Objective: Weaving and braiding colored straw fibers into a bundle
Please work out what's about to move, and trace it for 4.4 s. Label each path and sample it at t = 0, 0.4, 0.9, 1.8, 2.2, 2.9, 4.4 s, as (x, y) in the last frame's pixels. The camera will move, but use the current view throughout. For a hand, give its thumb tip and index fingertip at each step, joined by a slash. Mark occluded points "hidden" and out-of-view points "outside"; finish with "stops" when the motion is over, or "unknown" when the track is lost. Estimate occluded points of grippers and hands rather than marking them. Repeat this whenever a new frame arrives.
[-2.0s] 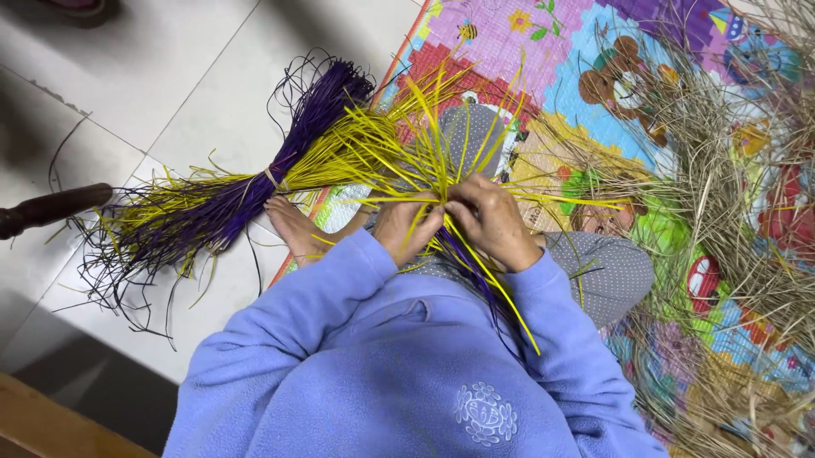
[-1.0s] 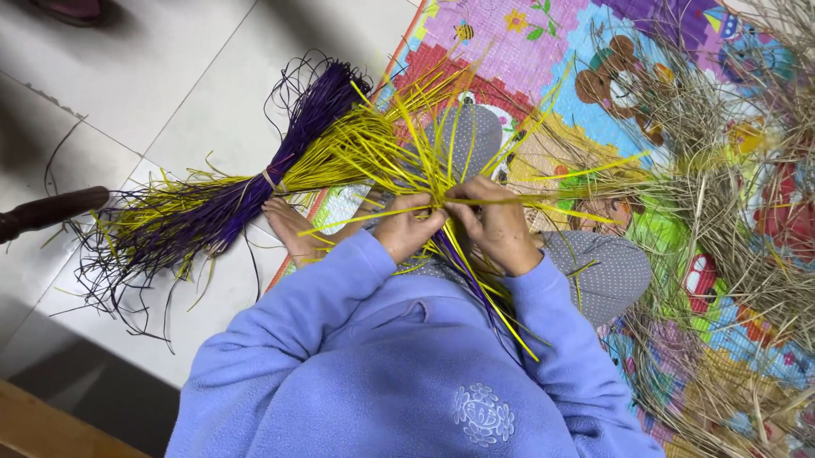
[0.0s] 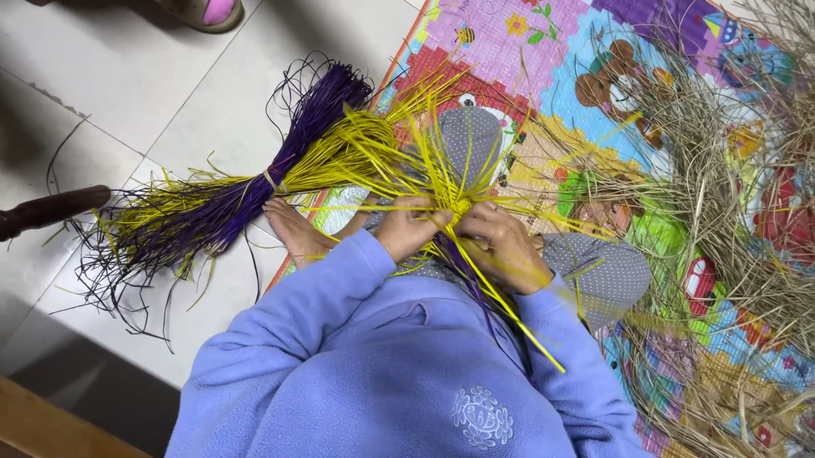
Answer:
left hand: (441, 215)/(437, 220) (450, 222)/(442, 224) (456, 227)/(449, 226) (449, 218)/(440, 210) (451, 220)/(448, 210) (439, 226)/(432, 224) (431, 227)/(435, 230)
right hand: (459, 237)/(458, 238) (454, 219)/(450, 211) (459, 197)/(454, 196) (461, 220)/(453, 207) (455, 224)/(455, 214) (415, 275)/(395, 259) (452, 228)/(444, 220)

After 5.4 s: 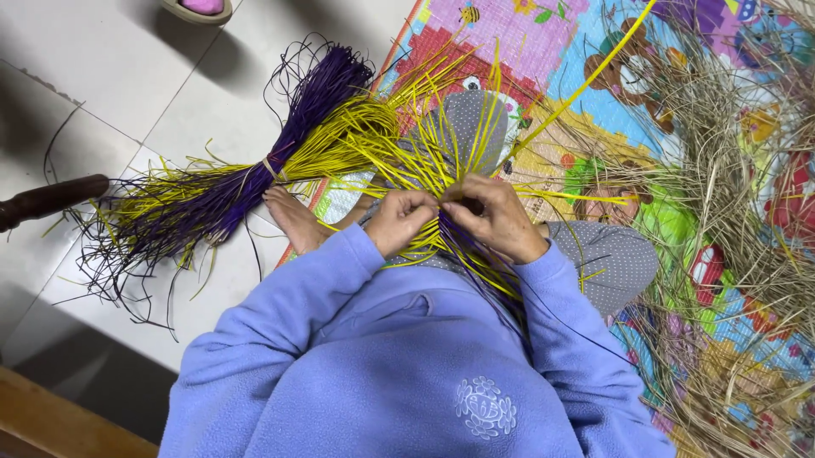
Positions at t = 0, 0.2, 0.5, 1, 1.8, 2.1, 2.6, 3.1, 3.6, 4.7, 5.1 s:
yellow and purple woven straw piece: (441, 204) (445, 204) (446, 200) (444, 198) (445, 197) (450, 196) (446, 199) (449, 196) (458, 201) (452, 195) (442, 193)
left hand: (430, 213)/(439, 215) (430, 213)/(441, 212) (439, 216)/(440, 212) (438, 206)/(440, 213) (446, 210)/(438, 217) (440, 205)/(442, 210) (449, 212)/(436, 215) (446, 207)/(440, 216) (449, 206)/(439, 212) (452, 205)/(430, 224) (436, 190)/(420, 212)
right hand: (448, 209)/(446, 203) (452, 221)/(445, 217) (449, 202)/(442, 202) (451, 199)/(446, 192) (456, 199)/(452, 192) (454, 212)/(453, 209) (456, 196)/(449, 195) (457, 201)/(456, 194) (476, 232)/(465, 228) (472, 197)/(478, 191) (474, 209)/(483, 213)

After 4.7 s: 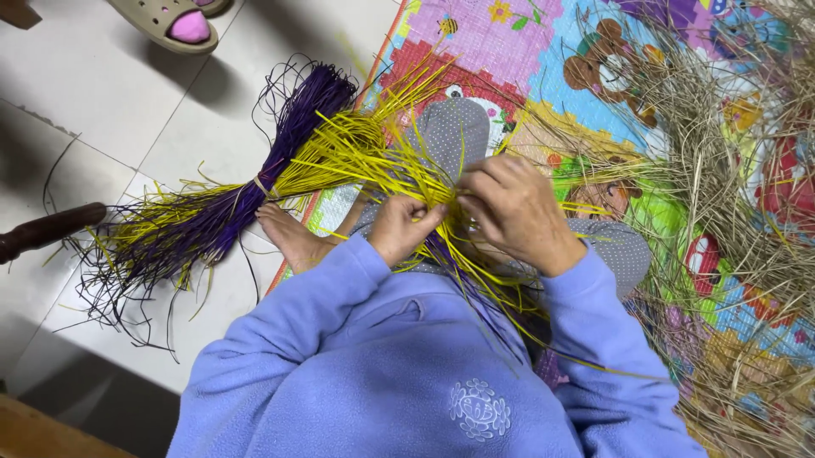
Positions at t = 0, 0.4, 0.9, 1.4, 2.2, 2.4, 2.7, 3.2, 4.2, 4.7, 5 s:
yellow and purple woven straw piece: (439, 201) (428, 200) (433, 209) (413, 198) (375, 191) (382, 188) (422, 203) (426, 223) (443, 266) (533, 269) (518, 222)
left hand: (440, 211)/(419, 231) (422, 197)/(409, 220) (436, 221)/(430, 214) (425, 204)/(416, 201) (374, 182)/(362, 177) (381, 181)/(369, 173) (415, 197)/(404, 186) (398, 176)/(399, 201) (501, 206)/(521, 173) (462, 304)/(474, 224) (406, 194)/(422, 168)
right hand: (456, 202)/(462, 196) (461, 214)/(470, 217) (467, 171)/(459, 150) (411, 249)/(445, 162) (439, 226)/(423, 181) (433, 231)/(432, 167) (415, 245)/(456, 159) (433, 244)/(451, 183) (482, 210)/(469, 190) (525, 240)/(518, 193) (549, 243)/(544, 203)

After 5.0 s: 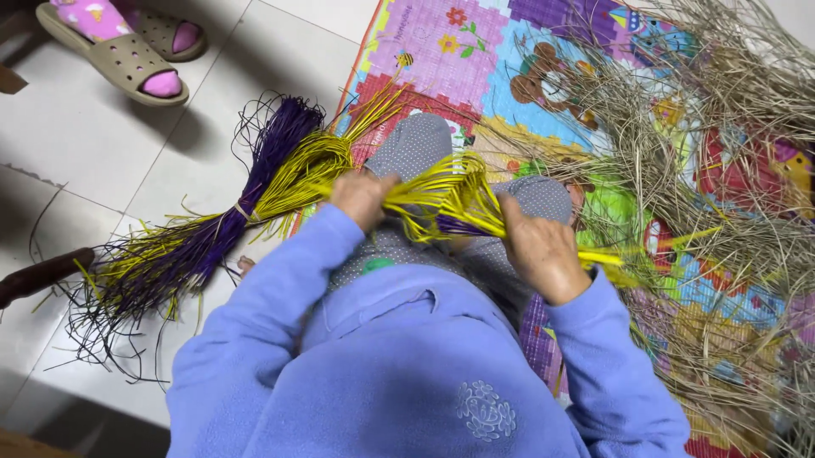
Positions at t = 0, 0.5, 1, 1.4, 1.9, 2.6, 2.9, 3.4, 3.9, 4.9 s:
yellow and purple woven straw piece: (461, 201) (432, 211) (365, 229) (329, 227) stops
tied bundle of purple and yellow straw: (241, 212) (241, 212) (221, 219) (224, 217) (226, 220) (222, 234) (224, 220) (226, 212) (229, 213) (235, 216)
left hand: (382, 211)/(394, 185) (377, 182)/(381, 178) (283, 215)/(261, 158) (287, 131)/(231, 118) (307, 195)/(297, 177) (323, 228)/(302, 220) (331, 224)/(308, 220) (327, 216)/(311, 218) (325, 208)/(316, 214) (326, 209)/(313, 225)
right hand: (514, 237)/(506, 202) (518, 275)/(518, 252) (478, 287)/(487, 228) (540, 230)/(520, 204) (550, 199)/(551, 181) (361, 199)/(354, 187) (365, 206)/(360, 197) (359, 209)/(356, 185) (363, 208)/(358, 196) (357, 205)/(359, 206)

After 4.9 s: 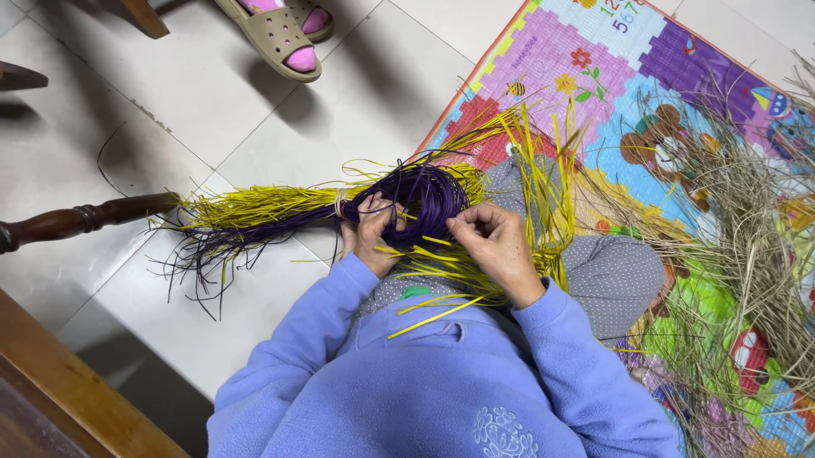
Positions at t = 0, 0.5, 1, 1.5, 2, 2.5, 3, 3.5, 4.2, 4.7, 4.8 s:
tied bundle of purple and yellow straw: (341, 206) (342, 204) (342, 204) (342, 206) (341, 205) (342, 204) (342, 204) (341, 199) (307, 123) (362, 172) (357, 175)
single purple straw strand: hidden hidden hidden hidden hidden hidden hidden hidden (440, 222) (444, 217) (455, 208)
left hand: (416, 221)/(401, 232) (416, 231)/(392, 229) (419, 238)/(391, 232) (420, 238)/(397, 233) (420, 239)/(400, 231) (420, 239)/(397, 232) (423, 235)/(397, 231) (394, 238)/(356, 188) (313, 103)/(321, 99) (369, 167)/(369, 160) (374, 168)/(370, 162)
right hand: (454, 227)/(455, 228) (450, 231)/(453, 231) (448, 228)/(459, 217) (438, 232)/(439, 227) (443, 227)/(445, 227) (445, 227)/(447, 235) (451, 222)/(447, 229) (458, 222)/(455, 224) (452, 223)/(449, 227) (453, 223)/(452, 226) (459, 221)/(458, 221)

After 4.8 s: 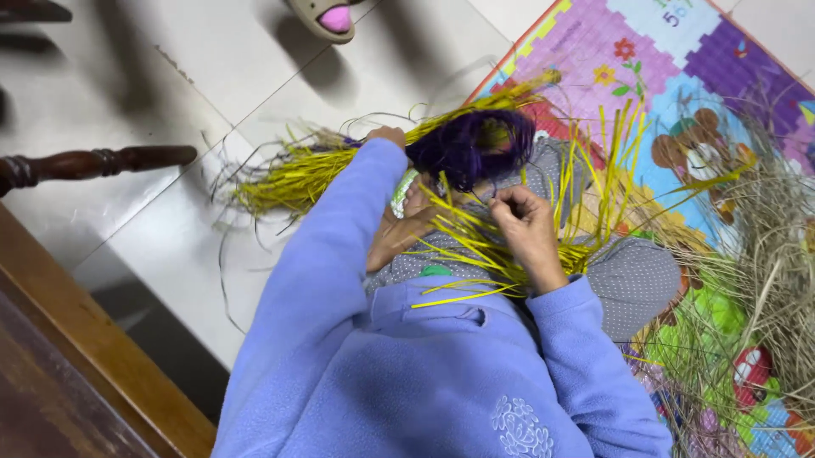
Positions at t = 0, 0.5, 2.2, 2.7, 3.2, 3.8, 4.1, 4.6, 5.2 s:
tied bundle of purple and yellow straw: (379, 153) (395, 175) (407, 164) stops
single purple straw strand: (492, 195) (503, 198) (759, 398) (644, 360) (695, 385) (647, 398) (626, 366) (635, 364) (647, 365)
small knife: hidden hidden hidden hidden hidden hidden (633, 400) (641, 408) outside
left hand: (400, 147)/(396, 141) (427, 175)/(403, 156) (570, 234)/(571, 234) unknown

